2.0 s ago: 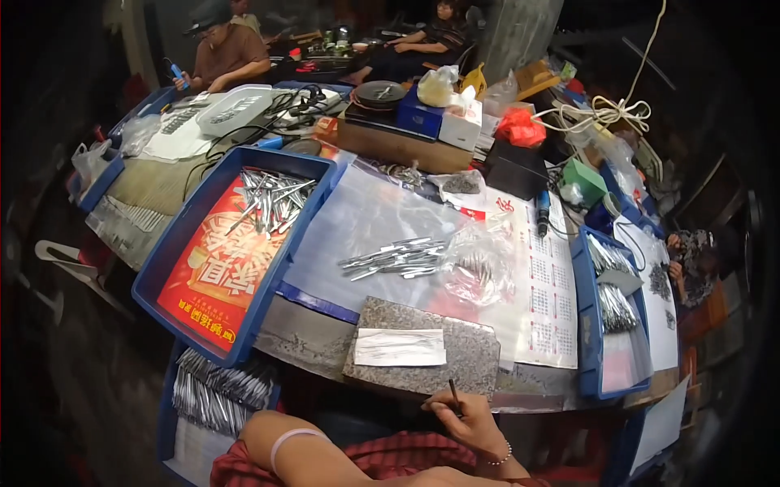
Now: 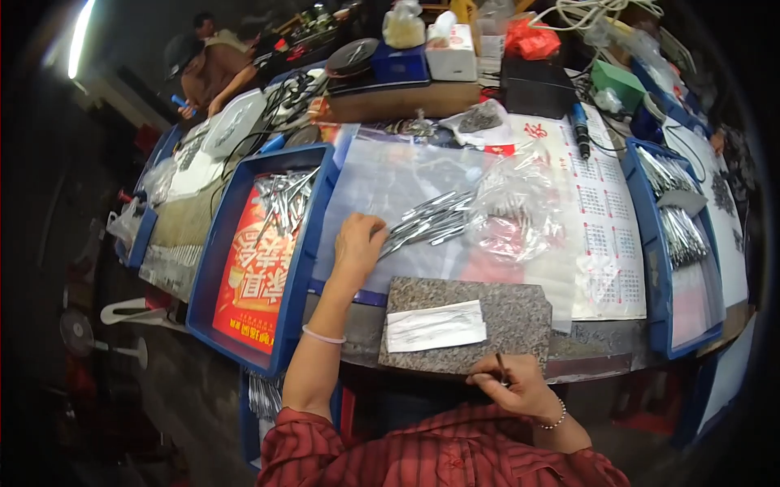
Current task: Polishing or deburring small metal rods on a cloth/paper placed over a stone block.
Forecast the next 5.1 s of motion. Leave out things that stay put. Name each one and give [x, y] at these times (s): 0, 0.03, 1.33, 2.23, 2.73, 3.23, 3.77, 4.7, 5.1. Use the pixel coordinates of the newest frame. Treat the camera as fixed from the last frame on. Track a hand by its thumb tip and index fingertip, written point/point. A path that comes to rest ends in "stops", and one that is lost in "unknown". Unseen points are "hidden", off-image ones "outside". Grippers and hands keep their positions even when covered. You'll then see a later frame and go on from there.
screwdriver with black and red handle: [503, 374] [501, 374] [499, 347] [493, 209] [493, 199] [520, 202] [571, 233] [659, 407] [636, 259]
clear plastic bag of white pieces: [514, 214] [514, 214] [514, 214] [528, 200] [524, 194] [525, 209] [540, 210] stops
slim chrome metal rod: hidden hidden [395, 428] [410, 408] [417, 397] [407, 400] [447, 388] [440, 369] hidden
left hand: [384, 233]/[381, 226] [386, 232]/[383, 225] [364, 455]/[365, 443] outside [402, 400]/[401, 396] [410, 398]/[411, 391] [450, 383]/[456, 375] [448, 349]/[457, 350] [536, 271]/[536, 251]
right hand: [481, 378]/[477, 373] [480, 380]/[476, 374] [469, 365]/[465, 374] [504, 224]/[500, 219] [500, 212]/[506, 209] [536, 216]/[537, 217] [584, 248]/[588, 249] [686, 420]/[707, 415] unknown

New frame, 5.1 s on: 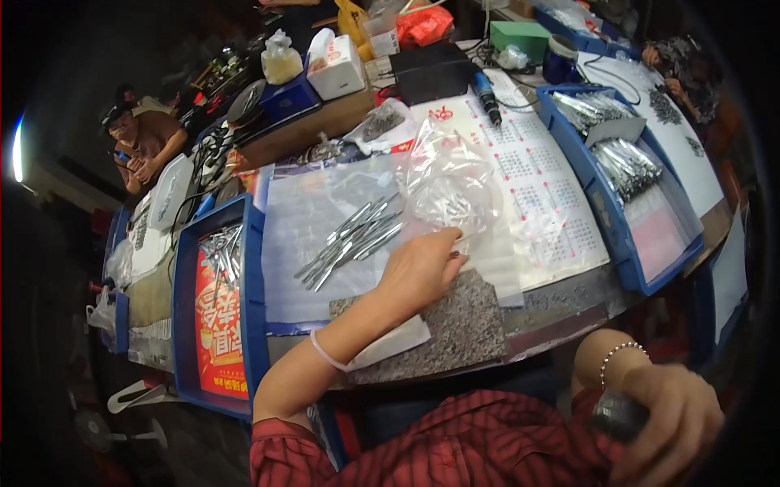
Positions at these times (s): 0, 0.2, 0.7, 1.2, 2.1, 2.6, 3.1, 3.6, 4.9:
screwdriver with black and red handle: [541, 223] [533, 191] [429, 129] [405, 233] [477, 174] [478, 191] [423, 202] [472, 305] [441, 416]
clear plastic bag of white pieces: [448, 195] [439, 201] [443, 189] [414, 210] [451, 188] [454, 194] [456, 169] [450, 192] [450, 192]
left hand: [462, 260]/[457, 240] [442, 249]/[431, 247] [445, 248]/[434, 241] [452, 255]/[432, 238] [429, 235]/[415, 199] [441, 245]/[428, 199] [374, 343]/[379, 320] [379, 376]/[390, 369] [362, 372]/[371, 364]

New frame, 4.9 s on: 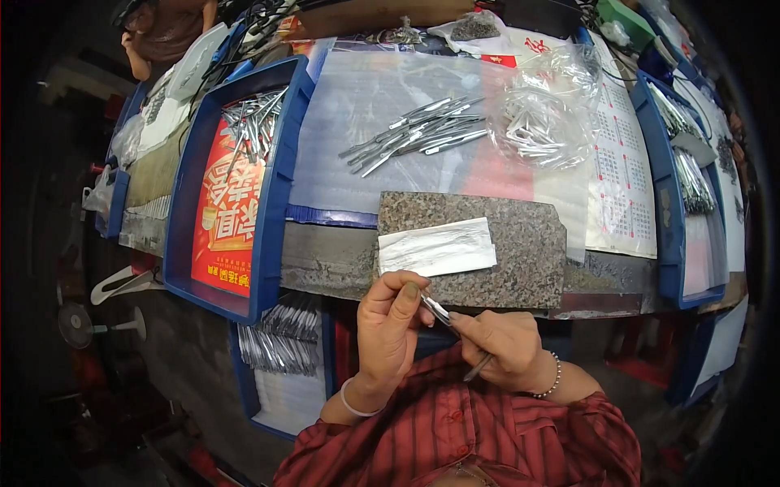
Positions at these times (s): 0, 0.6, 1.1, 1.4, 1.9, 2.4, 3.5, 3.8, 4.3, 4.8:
screwdriver with black and red handle: [484, 362] [484, 377] [485, 386] [562, 340] [529, 268] [505, 253] [486, 263] [543, 296] [565, 270] [530, 280]
slim chrome metal rod: [439, 314] [441, 325] [447, 352] [442, 285] [441, 262] [444, 264] [421, 269] [432, 267] [429, 265] [300, 351]
small white plastic insert: [435, 307] [437, 322] [443, 351] hidden hidden hidden hidden hidden hidden hidden
left hand: [409, 288]/[420, 281] [417, 308]/[426, 300] [426, 349]/[426, 342] [415, 293]/[412, 288] [420, 273]/[421, 264] [422, 279]/[424, 265] [397, 279]/[398, 265] [399, 278]/[399, 267] [391, 273]/[390, 267] [291, 368]/[287, 367]
right hand: [468, 339]/[453, 316] [465, 350]/[454, 336] [476, 364]/[467, 352] [582, 349]/[526, 298] [525, 263]/[497, 247] [464, 256]/[465, 243] [451, 262]/[445, 248] [519, 274]/[508, 248] [559, 258]/[524, 249] [509, 279]/[494, 285]

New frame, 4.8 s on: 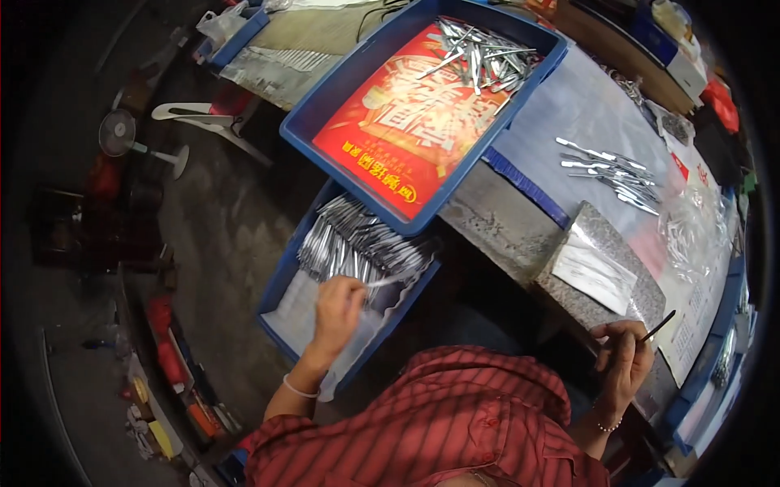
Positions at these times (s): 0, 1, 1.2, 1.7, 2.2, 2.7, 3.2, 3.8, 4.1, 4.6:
screwdriver with black and red handle: [641, 341] [622, 351] [631, 363] [619, 366] [621, 365] [692, 243] [701, 305] [647, 373] [637, 348] [611, 385]
slim chrome metal rod: hidden hidden hidden [573, 151] [571, 352] [554, 347] [560, 345] [582, 347] [585, 373] [582, 360]
left hand: [363, 293]/[360, 290] [481, 269]/[492, 258] [573, 167]/[579, 156] [554, 154]/[552, 152] [564, 352]/[572, 340] [547, 334]/[550, 326] [558, 328]/[566, 320] [584, 330]/[590, 326] [588, 342]/[593, 343] [579, 321]/[589, 323]
right hand: [630, 332]/[613, 329] [598, 340]/[596, 335] [609, 355]/[606, 351] [601, 358]/[601, 351] [586, 376]/[587, 368] [684, 257]/[691, 252] [684, 307]/[689, 297] [613, 369]/[620, 354] [602, 355]/[602, 343] [585, 379]/[598, 358]

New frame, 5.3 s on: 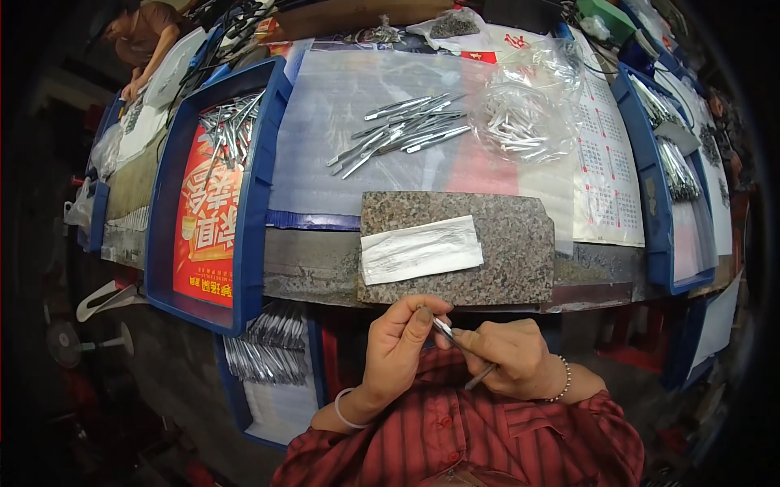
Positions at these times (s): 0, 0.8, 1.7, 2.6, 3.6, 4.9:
screwdriver with black and red handle: [487, 371] [558, 302] [451, 274] [535, 272] [489, 288] [405, 327]
slim chrome metal rod: [447, 332] [416, 265] hidden [418, 267] [398, 323] hidden
left hand: [423, 313]/[444, 305] [394, 277]/[395, 271] [390, 283]/[392, 267] [380, 279]/[380, 269] [364, 333]/[357, 331] [265, 374]/[266, 372]
right hand: [464, 356]/[455, 335] [524, 314]/[504, 268] [407, 278]/[418, 269] [540, 262]/[507, 245] [449, 310]/[444, 302] [385, 346]/[381, 334]

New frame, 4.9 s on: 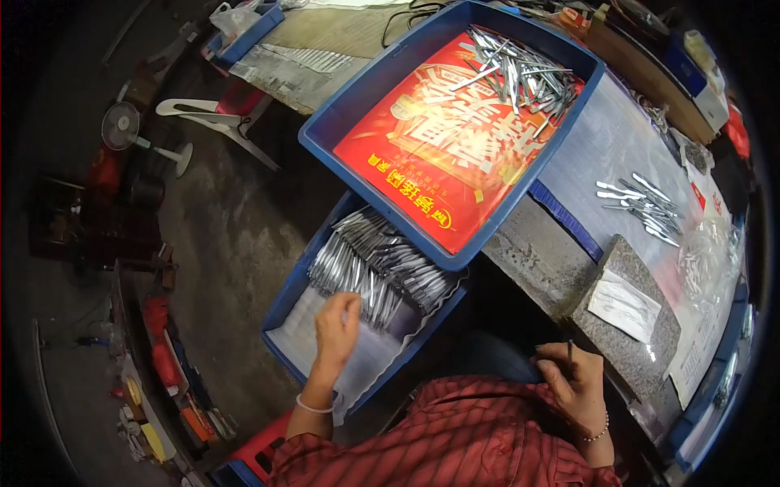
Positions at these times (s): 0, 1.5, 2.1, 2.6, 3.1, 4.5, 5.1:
screwdriver with black and red handle: [570, 360] [629, 390] [633, 384] [635, 385] [715, 269] [618, 401] [602, 416]
slim chrome metal rod: hidden hidden hidden [596, 403] [581, 402] [590, 391] [592, 379]
left hand: [357, 303]/[358, 301] [622, 180]/[619, 173] [633, 250]/[631, 239] [591, 417]/[602, 412] [575, 397]/[580, 393] [592, 365]/[598, 359] [592, 353]/[598, 351]
right hand: [540, 365]/[544, 353] [616, 384]/[618, 375] [620, 380]/[623, 366] [609, 401]/[602, 397] [703, 280]/[705, 278] [595, 401]/[603, 385] [587, 407]/[602, 382]

